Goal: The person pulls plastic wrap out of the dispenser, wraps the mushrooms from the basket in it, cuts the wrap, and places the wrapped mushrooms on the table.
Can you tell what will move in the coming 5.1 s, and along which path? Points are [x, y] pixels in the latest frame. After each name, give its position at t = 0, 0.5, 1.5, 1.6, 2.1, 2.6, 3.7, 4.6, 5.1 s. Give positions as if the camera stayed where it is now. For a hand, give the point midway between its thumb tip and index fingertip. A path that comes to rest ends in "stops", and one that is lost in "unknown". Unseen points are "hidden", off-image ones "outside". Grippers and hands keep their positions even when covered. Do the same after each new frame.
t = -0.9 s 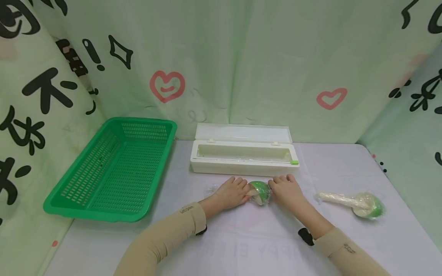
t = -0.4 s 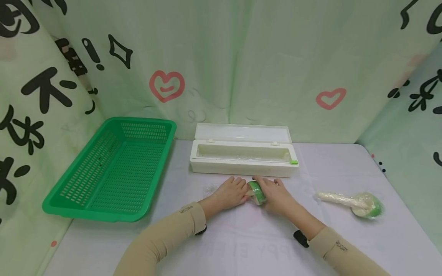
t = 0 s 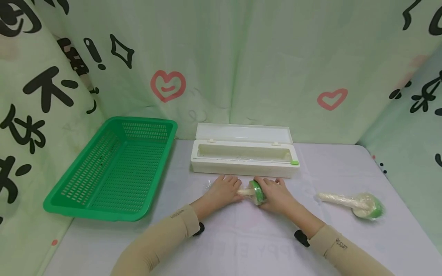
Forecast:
left hand: [246, 189] [220, 190] [240, 186] [243, 188] [243, 189] [242, 189] [241, 190] [252, 191] [251, 190]
right hand: [261, 191] [263, 190] [263, 189] [263, 189] [266, 189] [277, 189] [259, 181] [259, 190] [255, 191]

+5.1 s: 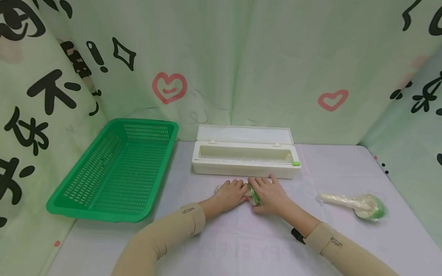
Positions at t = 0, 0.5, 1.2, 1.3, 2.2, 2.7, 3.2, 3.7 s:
plastic-wrapped green-capped mushroom: [249, 194] [245, 194] [245, 193] [244, 193] [246, 193] [292, 199] [363, 221] [373, 227]
left hand: [252, 191] [241, 191] [228, 186] [230, 185] [238, 189] [277, 197] [339, 214] [351, 218]
right hand: [256, 192] [256, 191] [256, 192] [256, 192] [256, 192] [300, 196] [370, 220] [381, 225]

